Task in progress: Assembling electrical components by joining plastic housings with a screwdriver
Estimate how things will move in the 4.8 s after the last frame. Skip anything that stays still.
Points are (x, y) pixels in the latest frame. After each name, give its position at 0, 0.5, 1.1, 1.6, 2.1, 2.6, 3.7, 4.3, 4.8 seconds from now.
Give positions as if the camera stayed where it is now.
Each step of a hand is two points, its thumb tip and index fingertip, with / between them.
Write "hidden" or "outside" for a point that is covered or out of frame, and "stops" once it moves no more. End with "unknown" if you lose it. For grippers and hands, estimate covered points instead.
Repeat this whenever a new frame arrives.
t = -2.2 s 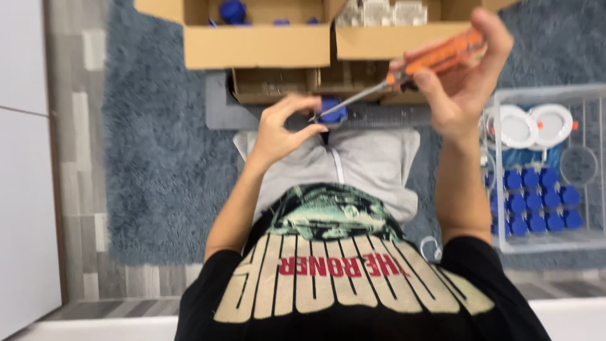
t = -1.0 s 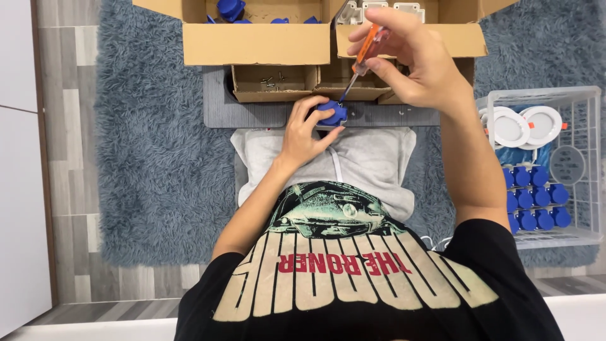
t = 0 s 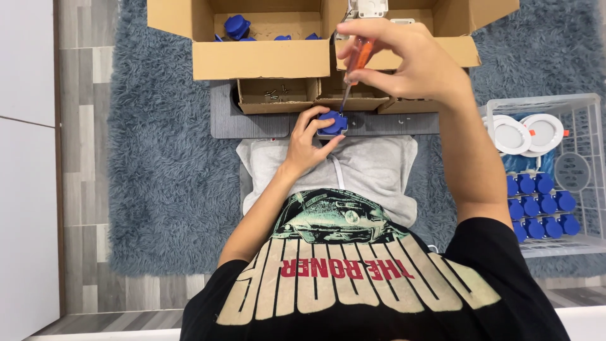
right hand: (353, 80)/(341, 31) (347, 73)/(340, 32) (327, 67)/(336, 25) (347, 83)/(335, 40) (353, 74)/(331, 36) (334, 70)/(336, 28) (348, 79)/(333, 32) (325, 69)/(331, 30) (346, 86)/(335, 45)

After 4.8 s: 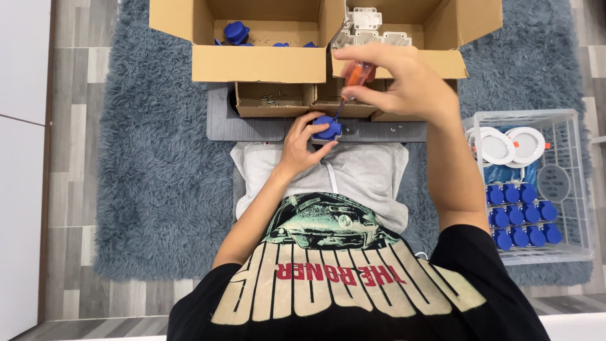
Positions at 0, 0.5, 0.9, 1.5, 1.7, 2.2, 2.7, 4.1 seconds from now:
right hand: (347, 93)/(339, 53) (361, 92)/(338, 51) (336, 83)/(342, 39) (352, 97)/(341, 55) (336, 82)/(341, 43) (360, 98)/(341, 54) (351, 90)/(340, 44) (337, 82)/(340, 44)

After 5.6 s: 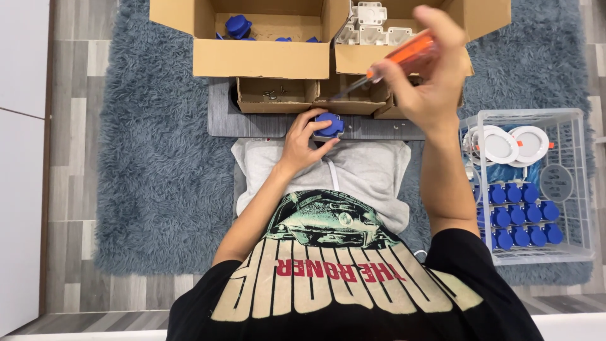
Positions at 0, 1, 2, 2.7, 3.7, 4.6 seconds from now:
orange-handled screwdriver: (383, 69) (332, 86) (334, 97) (366, 90) (387, 91) (384, 103)
small metal screw: hidden hidden hidden (286, 98) (297, 94) (299, 106)
left hand: (337, 140)/(330, 123) (341, 144)/(327, 125) (306, 123)/(295, 108) (295, 108)/(285, 84) (295, 98)/(297, 95) (296, 107)/(292, 104)
right hand: (378, 60)/(419, 16) (336, 85)/(353, 66) (334, 98)/(350, 76) (389, 86)/(420, 69) (421, 88)/(449, 73) (420, 103)/(448, 87)

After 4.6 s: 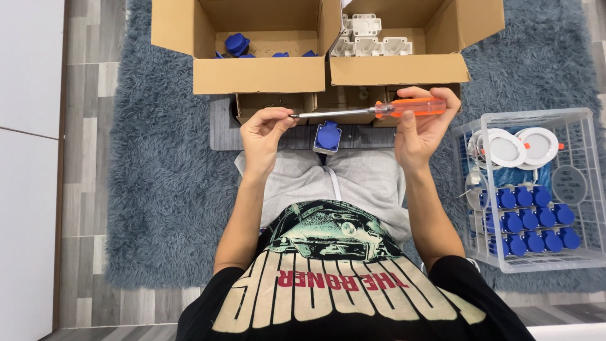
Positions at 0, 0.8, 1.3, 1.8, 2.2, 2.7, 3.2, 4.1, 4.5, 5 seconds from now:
orange-handled screwdriver: (375, 110) (401, 106) (374, 105) (351, 98) (351, 95) (353, 93) (349, 95) (349, 94) (347, 101) (346, 98)
small metal screw: (294, 116) (336, 144) (331, 137) (326, 132) stops
left hand: (290, 117)/(287, 114) (332, 164)/(324, 137) (335, 162)/(324, 138) (333, 156)/(323, 132) stops
right hand: (410, 108)/(437, 92) (415, 100)/(460, 63) (387, 94)/(407, 68) (350, 103)/(360, 61) (355, 100)/(350, 56) (334, 90)/(349, 50) (348, 106)/(346, 60) (332, 90)/(340, 55) (357, 108)/(340, 66) (352, 100)/(335, 58)

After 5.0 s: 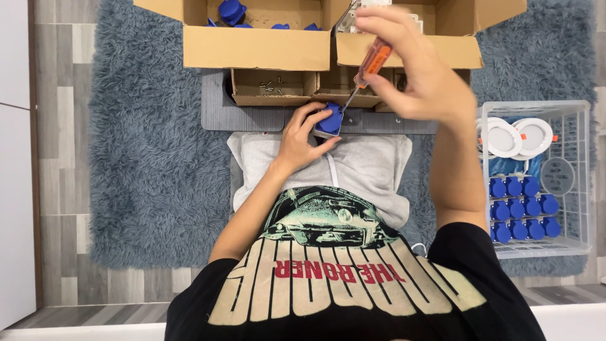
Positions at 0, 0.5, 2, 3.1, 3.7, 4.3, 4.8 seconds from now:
orange-handled screwdriver: (365, 73) (368, 72) (382, 72) (333, 82) (339, 85) (391, 86) (392, 91)
small metal screw: hidden hidden hidden hidden hidden (290, 90) (296, 102)
left hand: (337, 138)/(330, 111) (337, 137)/(330, 111) (337, 137)/(330, 111) (338, 137)/(332, 111) (320, 133)/(304, 107) (288, 107)/(283, 88) (296, 110)/(294, 96)
right hand: (371, 76)/(360, 25) (343, 67)/(360, 22) (384, 72)/(413, 24) (337, 84)/(355, 59) (342, 85)/(360, 58) (425, 83)/(461, 66) (428, 87)/(461, 69)

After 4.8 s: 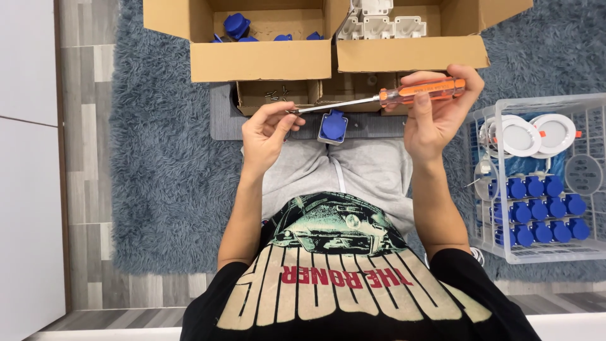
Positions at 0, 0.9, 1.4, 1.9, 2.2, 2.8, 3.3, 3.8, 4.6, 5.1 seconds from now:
orange-handled screwdriver: (384, 97) (381, 112) (344, 140) (300, 135) (286, 120) (321, 121) (326, 117) (324, 113) (332, 116) (331, 112)
small metal screw: (294, 112) (290, 123) (300, 126) (313, 129) (322, 132) hidden hidden hidden hidden hidden
left hand: (294, 120)/(292, 106) (287, 124)/(285, 120) (336, 153)/(338, 135) (310, 144)/(294, 116) (293, 127)/(254, 100) (335, 136)/(317, 103) (332, 120)/(343, 102) (333, 120)/(334, 92) (335, 125)/(346, 97) (337, 123)/(341, 88)
right hand: (420, 91)/(452, 72) (414, 112)/(445, 94) (327, 147)/(350, 113) (342, 140)/(346, 120) (325, 143)/(337, 125) (325, 145)/(337, 129) (325, 141)/(337, 121) stops

